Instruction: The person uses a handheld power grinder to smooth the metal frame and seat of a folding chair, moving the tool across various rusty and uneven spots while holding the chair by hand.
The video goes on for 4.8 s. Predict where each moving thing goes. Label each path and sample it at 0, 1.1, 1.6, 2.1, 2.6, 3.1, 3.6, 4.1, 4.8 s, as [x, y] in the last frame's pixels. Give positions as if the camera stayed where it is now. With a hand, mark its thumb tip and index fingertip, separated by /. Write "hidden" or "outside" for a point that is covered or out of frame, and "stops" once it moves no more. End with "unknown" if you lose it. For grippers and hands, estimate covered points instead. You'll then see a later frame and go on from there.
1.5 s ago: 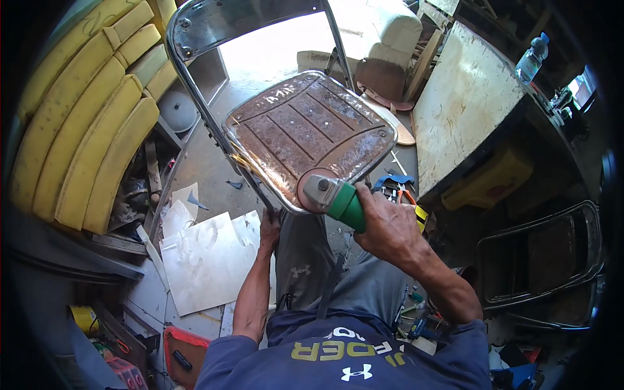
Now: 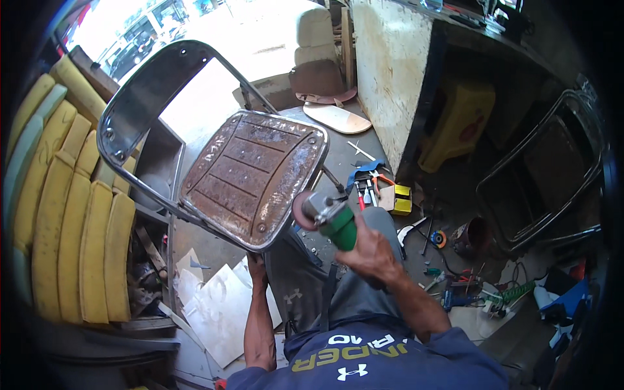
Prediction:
rusty metal folding chair: [239, 175] [247, 165] [240, 169] [241, 169] [245, 166] [245, 167] [239, 168] [238, 169] [245, 166]
green angle grinder: [336, 224] [345, 193] [335, 213] [332, 214] [341, 210] [338, 211] [333, 217] [335, 213] [339, 209]
right hand: [343, 251]/[355, 217] [333, 226]/[349, 199] [339, 237]/[351, 205] [337, 234]/[350, 200] [332, 231]/[345, 214] [327, 231]/[334, 218] [325, 233]/[331, 220] [328, 232]/[332, 219] [330, 225]/[334, 212]

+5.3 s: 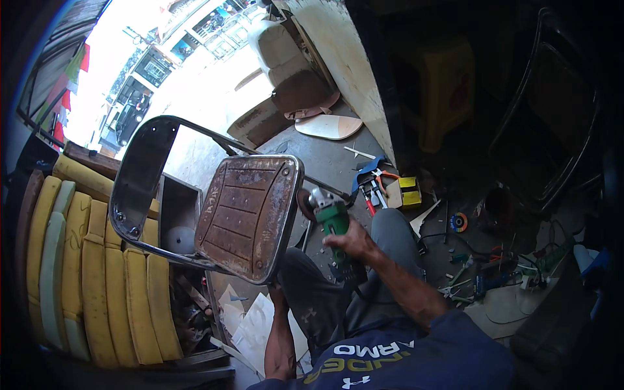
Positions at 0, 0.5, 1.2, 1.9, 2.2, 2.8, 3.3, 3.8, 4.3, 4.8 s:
rusty metal folding chair: [234, 213] [236, 211] [238, 209] [232, 216] [217, 222] [229, 221] [226, 224] stops
green angle grinder: [332, 219] [337, 188] [337, 187] [316, 235] [312, 182] [313, 244] [321, 262] [316, 261] [318, 254] [316, 251]
left hand: [273, 275]/[274, 270] [275, 273]/[278, 268] [279, 272]/[279, 267] [273, 274]/[280, 270] [207, 288]/[208, 285] [150, 234]/[156, 238] [149, 252]/[154, 257] [147, 257]/[154, 263] stops
right hand: [326, 239]/[332, 224] [330, 212]/[335, 200] [329, 220]/[341, 199] [325, 255]/[334, 211] [318, 212]/[329, 180] [321, 267]/[330, 230] [321, 285]/[334, 254] [310, 278]/[321, 254] [310, 273]/[319, 255] [309, 268]/[312, 250]

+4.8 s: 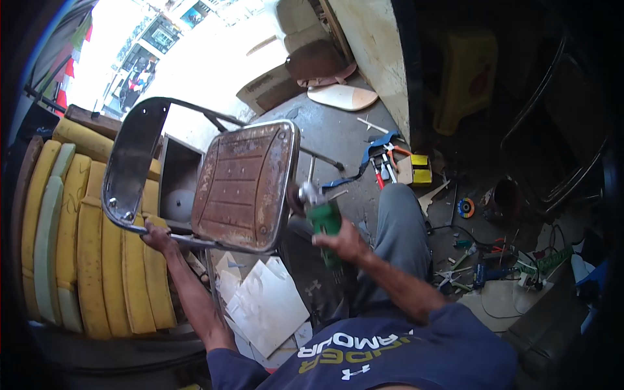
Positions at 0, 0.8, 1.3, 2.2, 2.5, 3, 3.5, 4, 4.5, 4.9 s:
green angle grinder: [325, 218] [339, 214] [338, 231] [338, 205] [331, 174] [325, 156] [335, 230] [330, 264] [324, 248] [334, 247]
left hand: [145, 217]/[151, 225] [149, 226]/[155, 229] stops
right hand: [316, 235]/[320, 217] [331, 238]/[341, 218] [331, 255]/[337, 233] [331, 227]/[337, 204] [330, 207]/[339, 174] [325, 186]/[337, 159] [336, 259]/[351, 222] [332, 284]/[343, 247] [328, 278]/[338, 236] [328, 277]/[347, 242]

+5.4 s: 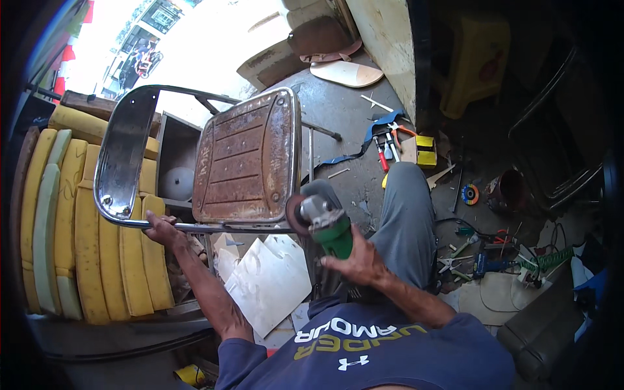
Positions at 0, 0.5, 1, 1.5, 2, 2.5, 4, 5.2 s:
rusty metal folding chair: [234, 160] [234, 159] [235, 159] [235, 151] [241, 146] [247, 148] [239, 151] [223, 137]
green angle grinder: [332, 234] [338, 238] [340, 227] [340, 207] [344, 203] [353, 197] [351, 200] [303, 167]
left hand: [146, 210]/[152, 213] [146, 210]/[151, 212] [147, 209]/[155, 215] [153, 204]/[163, 210] [163, 197]/[165, 207] [168, 203]/[176, 204] [178, 201]/[182, 203] [164, 145]/[161, 157]
right hand: [326, 258]/[348, 225] [330, 257]/[345, 228] [332, 250]/[344, 223] [334, 231]/[346, 207] [334, 226]/[356, 196] [336, 224]/[361, 196] [347, 224]/[369, 186] [312, 182]/[318, 139]

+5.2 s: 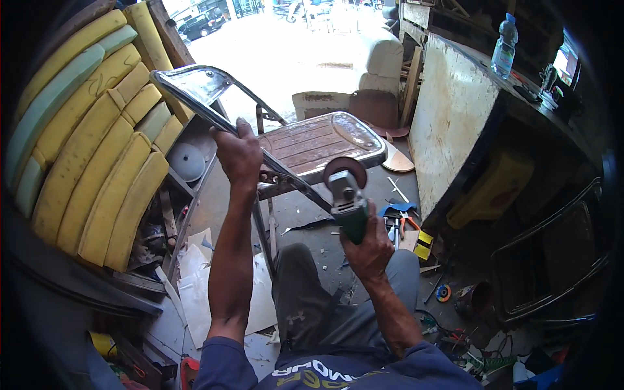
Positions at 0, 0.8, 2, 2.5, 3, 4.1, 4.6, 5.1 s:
rusty metal folding chair: [297, 151] [297, 150] [292, 157] [295, 157] [301, 148] [301, 134] stops
green angle grinder: [350, 214] [348, 207] [353, 177] [350, 165] [384, 175] [362, 185] [390, 173] [394, 160]
left hand: [241, 119]/[227, 128] [245, 117]/[230, 126] [260, 124]/[246, 132] [255, 117]/[243, 126] [252, 109]/[240, 116] [239, 102]/[236, 109] [238, 105]/[236, 118] [239, 112]/[234, 117]
right hand: [348, 231]/[376, 199] [342, 228]/[367, 194] [345, 205]/[378, 158] [342, 191]/[371, 155] [360, 197]/[403, 166] [344, 203]/[382, 175] [368, 188]/[409, 168] [377, 180]/[414, 153]

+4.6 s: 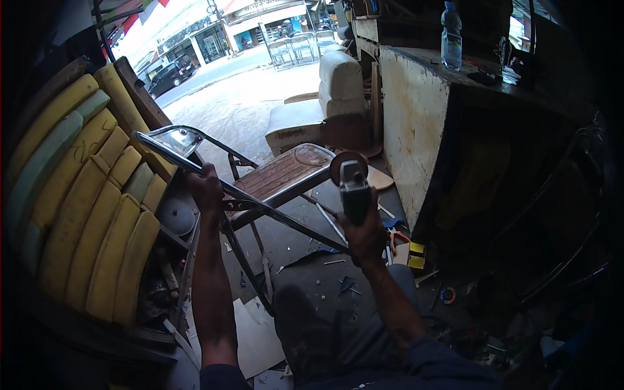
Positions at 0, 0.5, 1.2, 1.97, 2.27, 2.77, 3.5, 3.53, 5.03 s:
rusty metal folding chair: [271, 178] [269, 180] [273, 180] [272, 179] [270, 177] [269, 178] [273, 178] [272, 178] [255, 187]
green angle grinder: [355, 198] [355, 185] [349, 155] [377, 180] [370, 183] [372, 178] [341, 217] [338, 221] [290, 251]
left hand: [204, 163]/[205, 175] [207, 169]/[203, 174] [209, 170]/[206, 175] [206, 165]/[208, 179] [200, 164]/[203, 181] [198, 165]/[202, 185] [205, 163]/[207, 176] [207, 162]/[209, 175] [220, 150]/[212, 155]
right hand: [338, 217]/[373, 189] [342, 208]/[374, 173] [343, 179]/[362, 152] [367, 193]/[382, 178] [362, 198]/[369, 187] [367, 190]/[370, 186] [333, 236]/[354, 204] [332, 241]/[351, 211] [310, 264]/[290, 231]

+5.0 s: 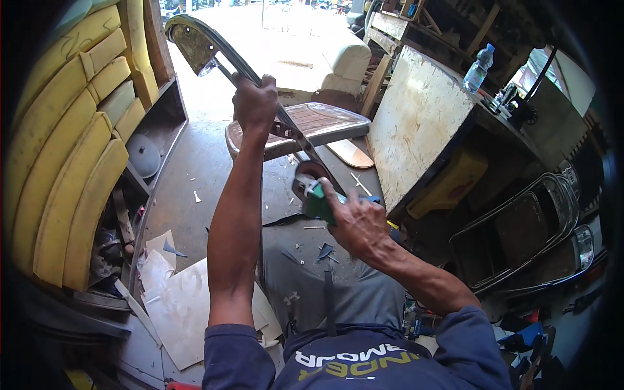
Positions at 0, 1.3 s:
green angle grinder: [320, 201] [362, 207]
left hand: [267, 76]/[249, 79] [229, 71]/[222, 83]
right hand: [337, 218]/[327, 180] [361, 214]/[366, 209]

